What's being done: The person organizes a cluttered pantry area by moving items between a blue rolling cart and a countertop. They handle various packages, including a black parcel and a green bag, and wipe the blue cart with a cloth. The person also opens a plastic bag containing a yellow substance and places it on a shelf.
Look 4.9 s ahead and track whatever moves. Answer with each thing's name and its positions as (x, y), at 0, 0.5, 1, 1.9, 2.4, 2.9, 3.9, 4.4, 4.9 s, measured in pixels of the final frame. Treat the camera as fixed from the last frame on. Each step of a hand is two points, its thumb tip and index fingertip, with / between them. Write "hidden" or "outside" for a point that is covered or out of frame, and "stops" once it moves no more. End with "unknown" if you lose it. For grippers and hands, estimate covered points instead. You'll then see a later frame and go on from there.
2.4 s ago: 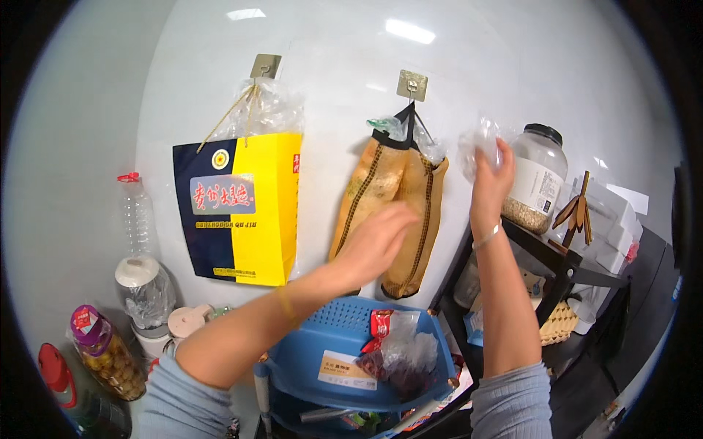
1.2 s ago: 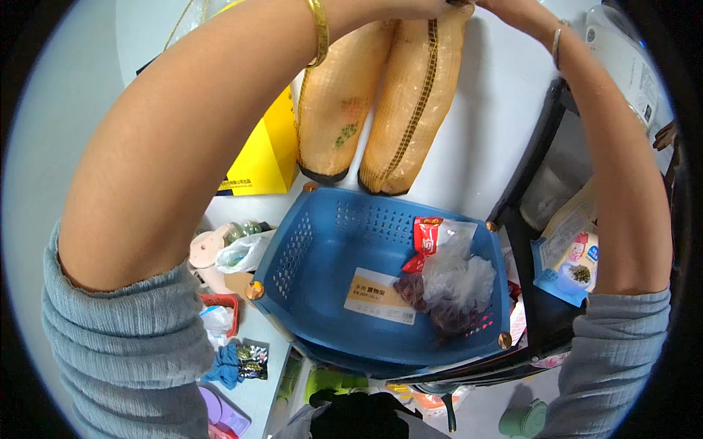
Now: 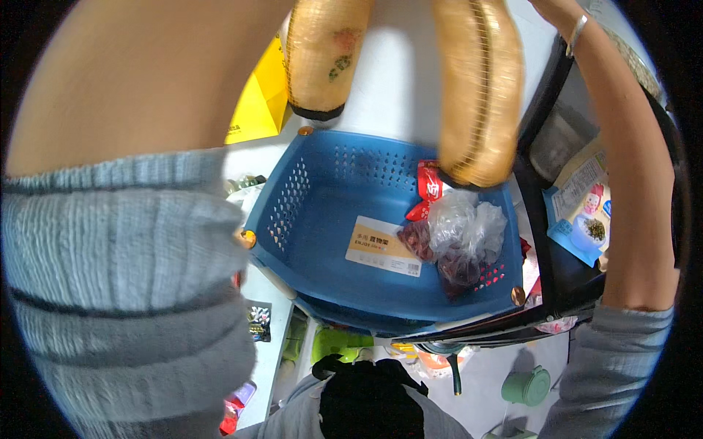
tan mesh bag dispenser: (479, 82) (465, 81) (447, 79) stops
green plastic stool: (341, 345) (341, 345) (341, 345) (341, 345) (329, 347) (334, 394) (344, 374) (341, 396) hidden

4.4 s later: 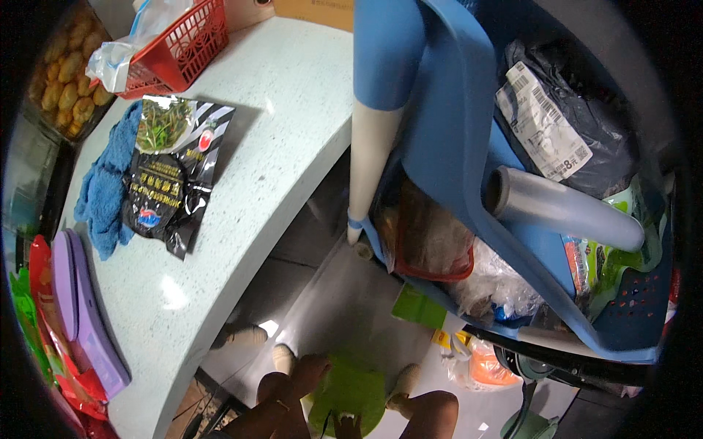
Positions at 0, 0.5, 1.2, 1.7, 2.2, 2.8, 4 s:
dark gray plastic parcel with white label: (566, 119) (566, 119) (566, 119) (561, 111) (549, 103) hidden (360, 326)
left hand: (327, 368)/(325, 365) (352, 324)/(346, 321) (377, 351)/(367, 343) (398, 367)/(415, 359) (368, 367)/(384, 362) (402, 396)/(386, 348) (308, 371)/(350, 334)
right hand: (342, 412)/(344, 393) (398, 338)/(407, 316) (409, 366)/(412, 344) (588, 152)/(618, 106) (555, 140)/(583, 104) unknown

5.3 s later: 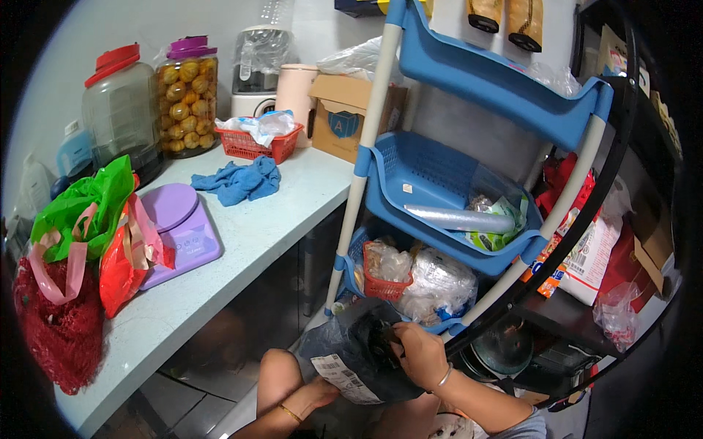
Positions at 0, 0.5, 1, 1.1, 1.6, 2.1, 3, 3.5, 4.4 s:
dark gray plastic parcel with white label: (360, 353) (357, 359) (321, 234) (332, 207) (253, 130) (252, 157) stops
roll of plastic wrap: (459, 218) (459, 218) (459, 218) (459, 218) (459, 218) (459, 218) (428, 229) (330, 191) (327, 137)
left hand: (342, 381)/(354, 361) (340, 385)/(352, 362) (303, 290)/(323, 258) (305, 267)/(326, 229) (281, 207)/(250, 190) (320, 286)/(311, 260) (377, 315)/(382, 278) (361, 306)/(314, 246) (333, 328)/(337, 308)
right hand: (393, 345)/(394, 336) (379, 379)/(363, 366) (403, 251)/(429, 189) (418, 236)/(476, 135) (278, 165)/(314, 126) (422, 154)/(426, 138) (415, 270)/(404, 263) (330, 271)/(353, 216) (412, 166)/(415, 172)

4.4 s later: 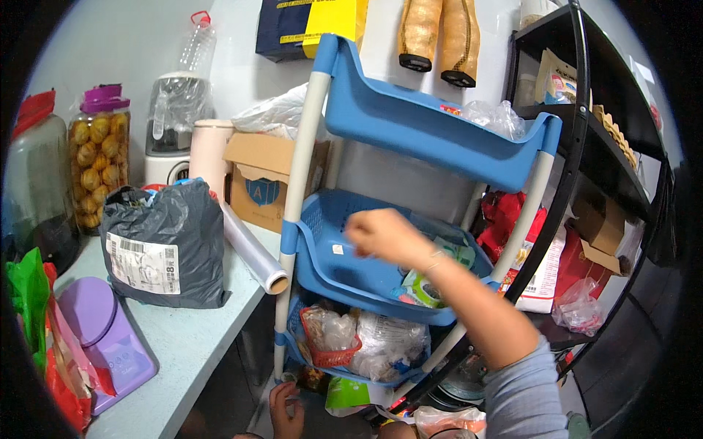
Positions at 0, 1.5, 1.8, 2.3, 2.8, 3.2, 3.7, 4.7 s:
green dried seaweed pouch: (437, 277) (312, 299) (287, 325) (292, 346) (289, 328) (264, 322) (164, 216) (144, 243)
clear zip bag of dried food: (443, 262) (443, 262) (428, 256) (428, 253) (417, 317) (313, 375) (182, 293) (169, 276)
left hand: (297, 406)/(295, 387) (290, 355)/(286, 344) (285, 379)/(273, 364) (304, 396)/(286, 374) (282, 382)/(278, 367) (267, 402)/(252, 374) outside (156, 193)/(151, 175)
right hand: (351, 235)/(354, 240) (425, 221)/(433, 194) (434, 247)/(440, 246) (442, 227)/(446, 229) (432, 255)/(423, 249) (325, 304)/(325, 301) (224, 221)/(230, 210) (205, 198)/(200, 197)

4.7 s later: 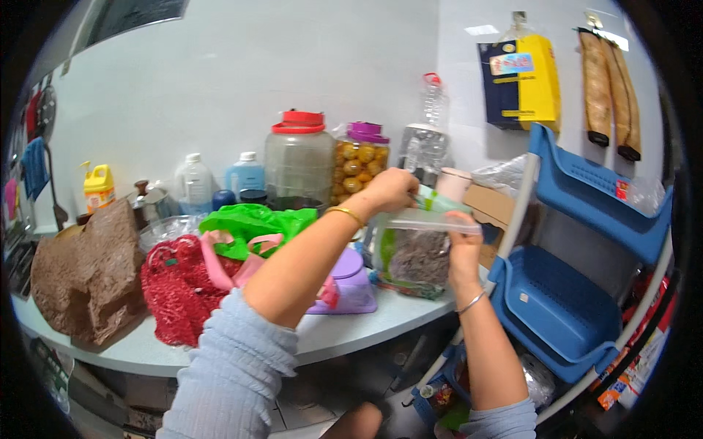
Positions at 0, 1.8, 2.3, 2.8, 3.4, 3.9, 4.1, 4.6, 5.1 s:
clear zip bag of dried food: (420, 255) (387, 256) (383, 253) (392, 257) (396, 264) stops
blue cleaning cloth: hidden hidden hidden (362, 216) (364, 62) (489, 356) (530, 376) (595, 362) (539, 336)
left hand: (413, 208)/(410, 196) (371, 198)/(364, 191) (346, 225)/(349, 224) (362, 190)/(360, 196) (460, 20)/(463, 11) (568, 283)/(564, 297) (560, 275)/(568, 290) (532, 311)/(515, 316) (520, 326)/(510, 328)
right hand: (448, 221)/(445, 219) (453, 369)/(458, 356) (368, 285)/(370, 261) (383, 286)/(385, 264) (414, 253)/(418, 235) (530, 373)/(506, 349) (532, 389)/(524, 383) (552, 364)/(564, 354) (522, 346)/(526, 325)

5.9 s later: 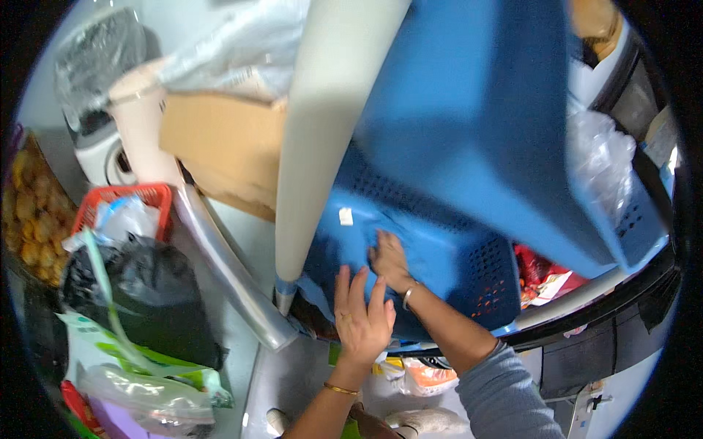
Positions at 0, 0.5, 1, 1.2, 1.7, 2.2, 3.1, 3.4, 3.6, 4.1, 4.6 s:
blue cleaning cloth: (387, 236) (366, 244) (403, 287) (438, 254) (430, 272) (366, 219) (388, 237) (355, 206) (334, 221) (322, 265) (386, 193)
left hand: (386, 299)/(378, 278) (373, 303)/(374, 286) (381, 292)/(377, 288) (386, 291)/(383, 284) (370, 283)/(368, 275) (372, 278)/(367, 268) (372, 285)/(374, 261) (368, 288)/(370, 263) (372, 288)/(374, 265) (377, 295)/(374, 295) (372, 294)/(371, 294)
right hand: (368, 250)/(379, 230) (382, 233)/(373, 222) (418, 292)/(397, 289) (462, 258)/(459, 243) (455, 296)/(444, 288) (375, 207)/(373, 192) (392, 254)/(393, 236) (367, 189)/(359, 170) (328, 180)/(326, 163) (347, 248)/(323, 235) (414, 174)/(407, 156)

